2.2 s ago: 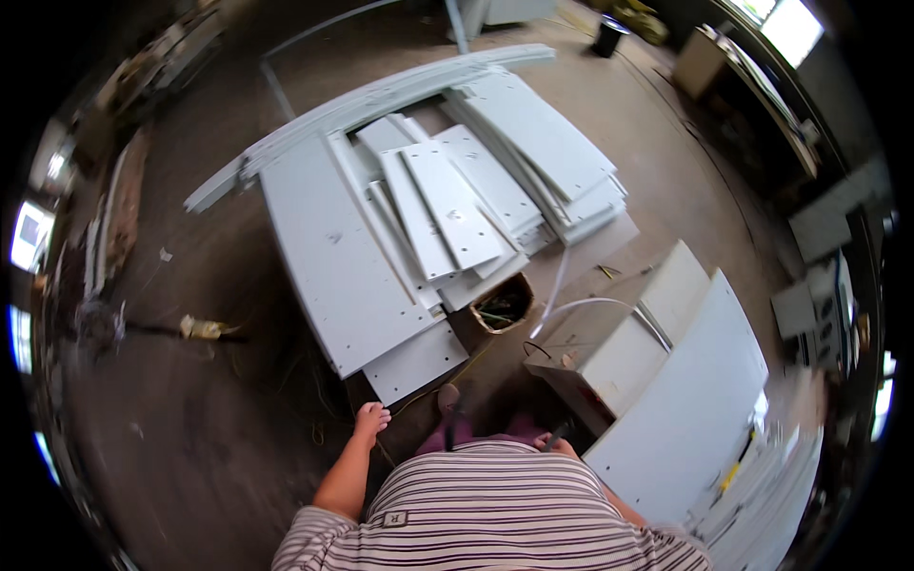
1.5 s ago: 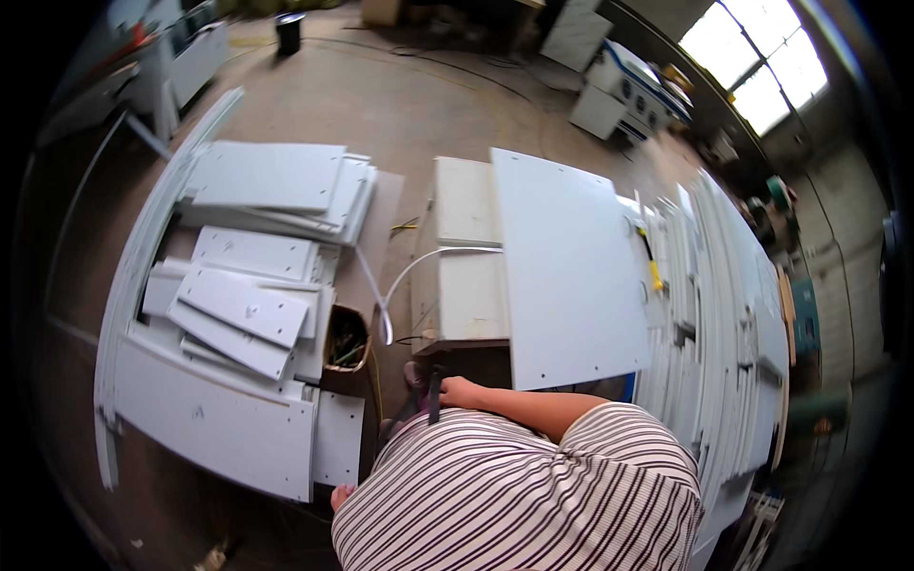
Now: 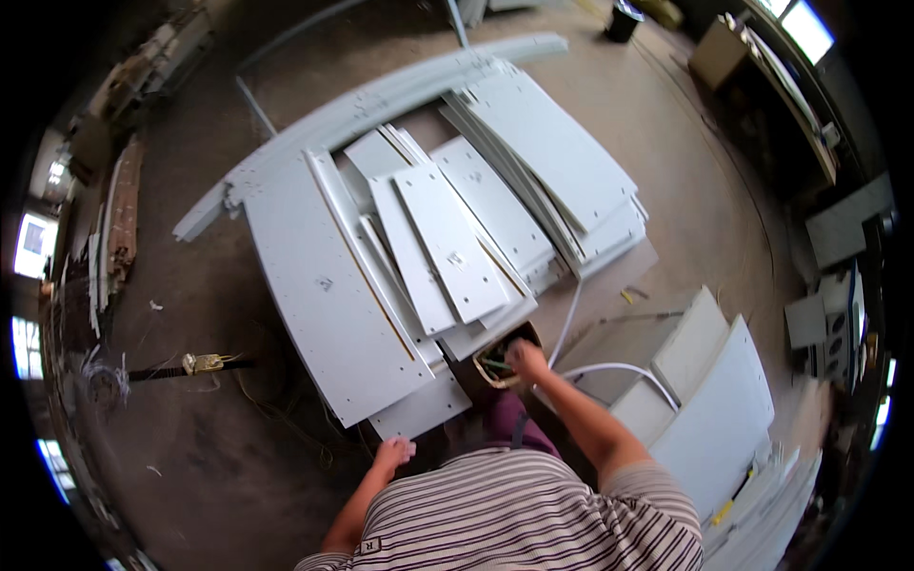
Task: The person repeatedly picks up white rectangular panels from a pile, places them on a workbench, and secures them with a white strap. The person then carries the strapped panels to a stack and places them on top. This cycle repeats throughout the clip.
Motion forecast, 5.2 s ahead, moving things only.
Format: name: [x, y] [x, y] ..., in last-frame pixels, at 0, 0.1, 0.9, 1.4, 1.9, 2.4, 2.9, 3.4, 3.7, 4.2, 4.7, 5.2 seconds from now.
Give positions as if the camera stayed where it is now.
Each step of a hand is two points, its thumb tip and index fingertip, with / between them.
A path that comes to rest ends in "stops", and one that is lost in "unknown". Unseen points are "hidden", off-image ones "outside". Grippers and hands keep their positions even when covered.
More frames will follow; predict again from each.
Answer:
long white grooved panel: [486, 285] [486, 285] [460, 221] [467, 209] [570, 331] [668, 505] [693, 529] [702, 478] [696, 475] [696, 476] [733, 341] [733, 341]
long white grooved panel: hidden hidden hidden [474, 202] [589, 305] [679, 481] [688, 513] [699, 507] [702, 499] [701, 483] [722, 487] [722, 487]
left hand: [402, 439]/[407, 440] [409, 419]/[413, 420] [479, 343]/[470, 342] [497, 305]/[518, 307] [522, 326]/[544, 331] [647, 451]/[645, 440] [675, 489]/[676, 481] [696, 478]/[694, 470] [675, 480]/[676, 470] [638, 490]/[649, 463] [590, 511]/[600, 492] [446, 489]/[444, 481]
right hand: [506, 357]/[513, 354] [512, 325]/[520, 316] [510, 294]/[525, 287] [550, 286]/[560, 280] [607, 449]/[612, 441] [588, 564]/[591, 545] [637, 564]/[632, 550] [652, 558]/[643, 552] [651, 554]/[649, 550] [647, 547]/[651, 545] [677, 537]/[686, 533] [542, 503]/[546, 494]

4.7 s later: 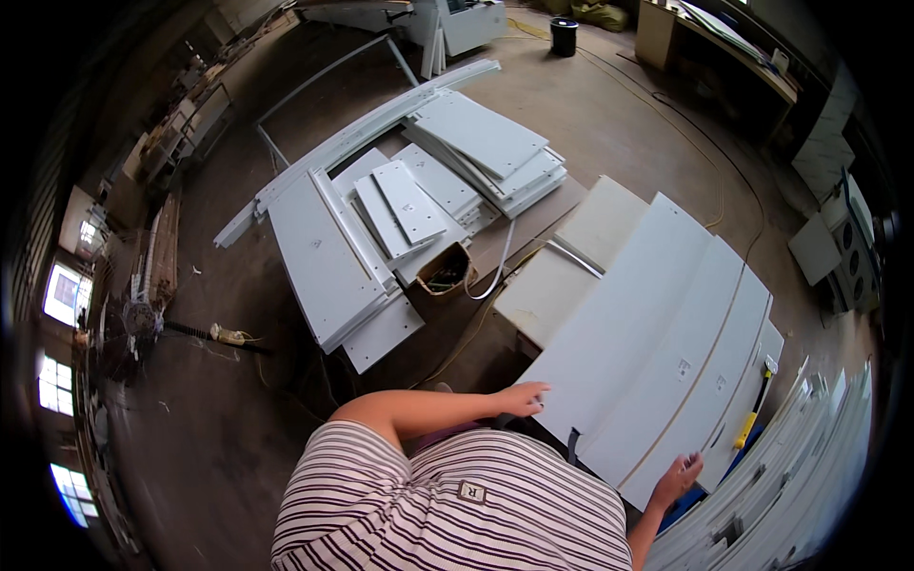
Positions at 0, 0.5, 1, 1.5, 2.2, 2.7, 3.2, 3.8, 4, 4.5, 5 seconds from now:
bunch of short white drilled panels: [404, 204] [404, 204] [404, 204] [404, 204] [412, 202] [415, 204] [410, 211] [460, 160] [490, 148] [503, 140] [503, 140]
left hand: [541, 409]/[552, 388] [396, 387]/[398, 384] [381, 373]/[380, 370] [394, 298]/[396, 303] [415, 241]/[414, 254] [421, 218]/[428, 228] [415, 224]/[413, 226] [452, 185]/[442, 181] [458, 222]/[456, 220] [429, 292]/[430, 297] [423, 312]/[426, 317]
right hand: [680, 460]/[692, 454] [464, 367]/[470, 361] [441, 305]/[447, 303] [454, 249]/[466, 243] [431, 236]/[439, 237] [454, 223]/[464, 218] [441, 227]/[450, 229] [477, 176]/[481, 181] [509, 164]/[510, 165] [518, 203]/[520, 208] [476, 214]/[491, 212]

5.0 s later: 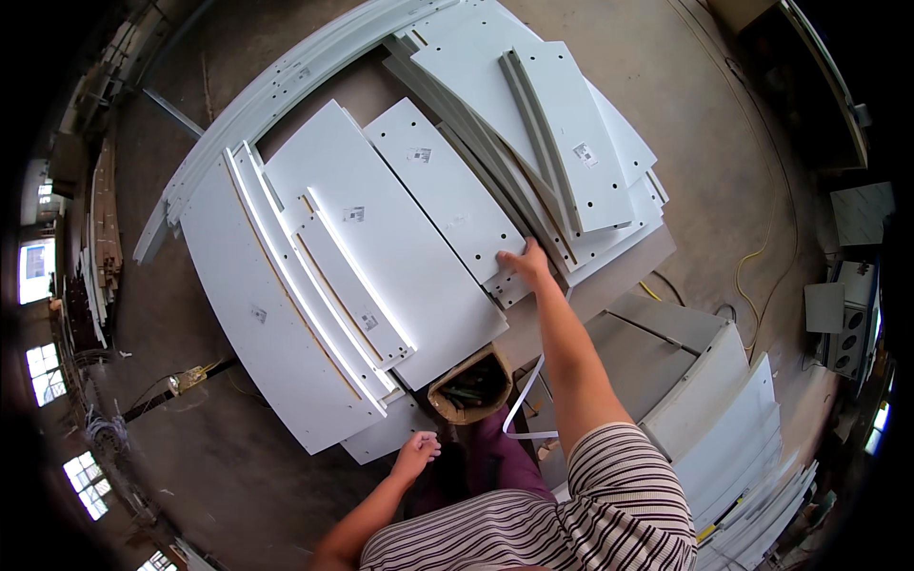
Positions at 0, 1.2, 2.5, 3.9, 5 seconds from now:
white panel with four holes: [446, 188] [538, 501] [676, 497] stops
white panel with four holes: hidden [486, 514] [659, 468] [631, 481] [402, 243]
left hand: [433, 442]/[436, 438] [476, 496]/[492, 464] [644, 475]/[640, 463] [593, 478]/[591, 472] [409, 355]/[387, 341]
right hand: [502, 254]/[522, 242] [521, 549]/[519, 518] [593, 567]/[592, 560] [598, 558]/[597, 554] [587, 537]/[609, 523]

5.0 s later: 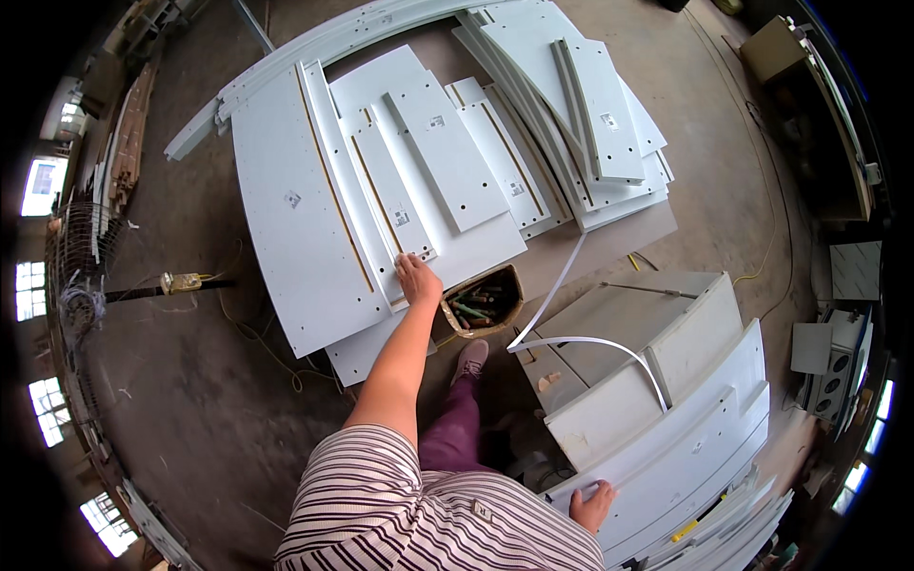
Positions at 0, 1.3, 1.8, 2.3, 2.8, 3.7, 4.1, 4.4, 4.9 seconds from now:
large white base panel: [678, 421] [678, 421] [678, 421] [650, 465] [644, 466] stops
long white grooved panel: [693, 482] [693, 482] [693, 482] [655, 484] [649, 485] [656, 505] stops
long white grooved panel: [714, 492] [714, 492] [671, 499] [659, 499] [656, 503] [662, 519] stops
white panel with four holes: [678, 457] [667, 463] [657, 442] [644, 451] [637, 460] [639, 478] stops
narrow white grooved panel: [388, 193] [672, 359] [689, 438] [665, 436] [649, 458] stops
white plastic strap: [586, 340] [586, 340] [586, 340] [586, 340] [586, 340] [676, 481] [707, 490] [707, 467] [701, 478]
left hand: [427, 266]/[409, 248] [578, 423]/[575, 348] [609, 438]/[633, 402] [580, 438]/[578, 422] [558, 472]/[560, 454] [688, 500]/[700, 503] [733, 523]/[749, 517] [727, 536]/[741, 529] [701, 519]/[722, 518]
right hand: [576, 496]/[600, 482] [572, 488]/[591, 482] [611, 550]/[616, 554] [600, 553]/[584, 543] [597, 562]/[585, 551] [688, 520]/[705, 515] [710, 535]/[703, 529] [693, 505]/[694, 503] [680, 512]/[691, 513]

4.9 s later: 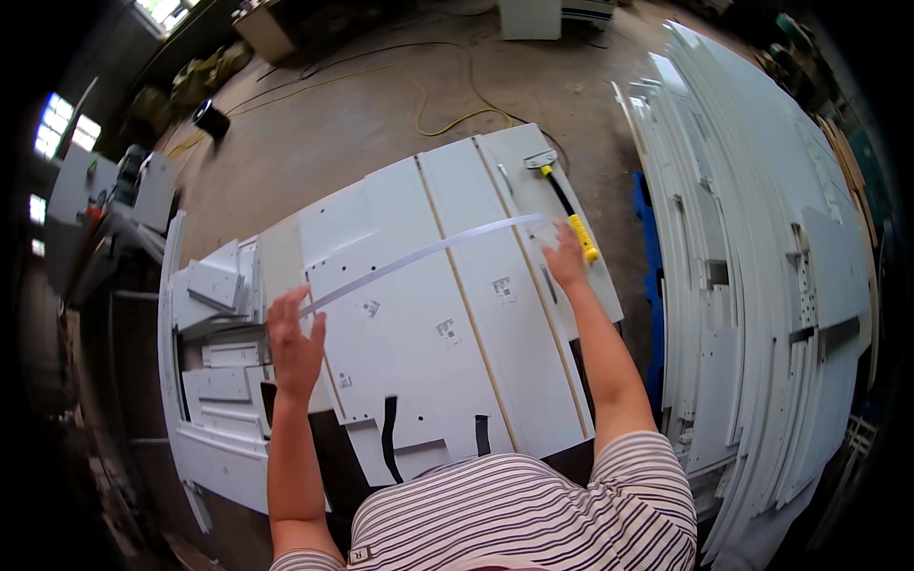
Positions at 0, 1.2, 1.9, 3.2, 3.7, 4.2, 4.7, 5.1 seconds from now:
large white base panel: [428, 321] [434, 312] [450, 306] [421, 254] [408, 251] stops
long white grooved panel: [443, 321] [462, 306] [471, 303] [442, 241] [417, 242] stops
long white grooved panel: [507, 297] [517, 279] [521, 275] [497, 212] [479, 223] stops
white panel with four holes: [390, 343] [395, 324] [403, 319] [376, 263] [366, 265] stops
narrow white grooved panel: [334, 345] [347, 335] [351, 327] [326, 274] [314, 271] stops
white plastic strap: [426, 251] [403, 271] [413, 262] [397, 200] stops
white plastic strap: hidden hidden hidden [283, 333] [252, 293] [402, 257] [443, 252] [427, 244]
left hand: [316, 320]/[308, 291] [373, 448]/[384, 448] [385, 449]/[389, 450] [301, 346]/[290, 355] [247, 292]/[265, 292] [269, 300]/[275, 312] [321, 289]/[321, 303] [316, 306]/[312, 303]
right hand: [549, 247]/[557, 227] [586, 403]/[572, 400] [584, 407]/[566, 404] [552, 349]/[545, 362] [501, 317]/[503, 312] [543, 195]/[549, 194] [551, 220]/[548, 217] [553, 240]/[560, 231]

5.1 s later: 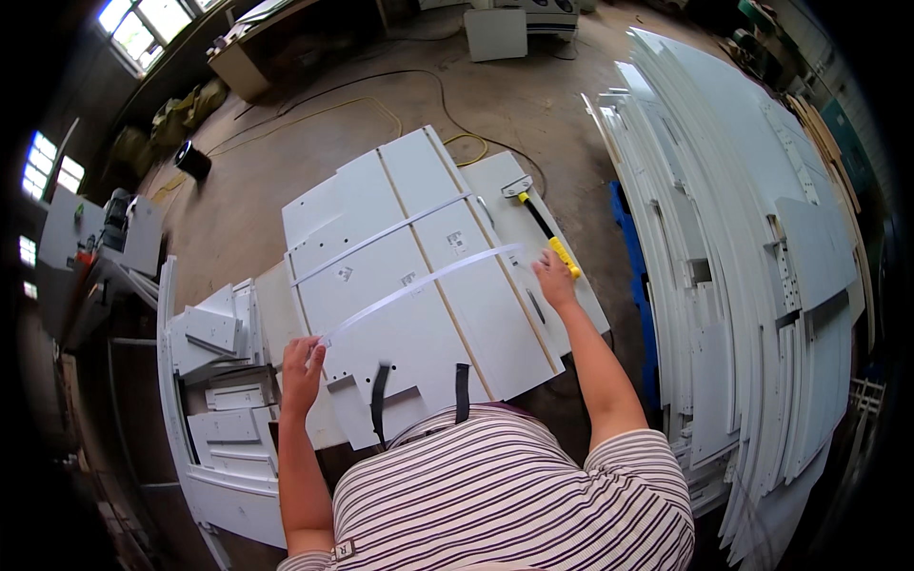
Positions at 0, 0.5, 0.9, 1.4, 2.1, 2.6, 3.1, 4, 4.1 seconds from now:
large white base panel: [400, 283] [401, 285] [402, 287] [407, 283] [402, 292] [412, 307] [457, 340] [517, 333] [554, 326]
long white grooved panel: [408, 277] [414, 278] [416, 276] [420, 272] [418, 275] [423, 297] [472, 339] [522, 359] [555, 356]
long white grooved panel: [466, 257] [470, 253] [472, 252] [475, 250] [469, 248] [484, 266] [530, 308] [590, 351] [621, 360]
white panel with four holes: [363, 304] [364, 300] [366, 299] [368, 295] [359, 302] [364, 319] [410, 362] [437, 363] [474, 352]
narrow white grooved panel: [314, 311] [319, 314] [319, 311] [325, 311] [318, 317] [320, 334] [358, 377] [385, 339] [417, 325]
white plastic strap: [381, 234] [382, 235] [383, 234] [387, 230] [382, 232] [388, 245] [433, 285] [510, 277] [543, 271]
white plastic strap: [418, 283] [412, 306] [412, 304] [413, 302] [405, 306] [413, 327] [471, 370] [516, 415] [539, 414]
left hand: [321, 350]/[317, 347] [354, 426]/[355, 438] [351, 428]/[355, 434] [352, 426]/[356, 434] [348, 429]/[352, 434] [353, 452]/[359, 451] [368, 460]/[390, 465] [395, 388]/[409, 375] [405, 379]/[420, 366]
right hand: [536, 265]/[542, 255] [564, 335]/[570, 339] [558, 334]/[561, 339] [558, 333]/[562, 337] [550, 335]/[561, 343] [569, 366]/[578, 379] [610, 387]/[613, 401] [645, 386]/[632, 387] [669, 402]/[651, 402]

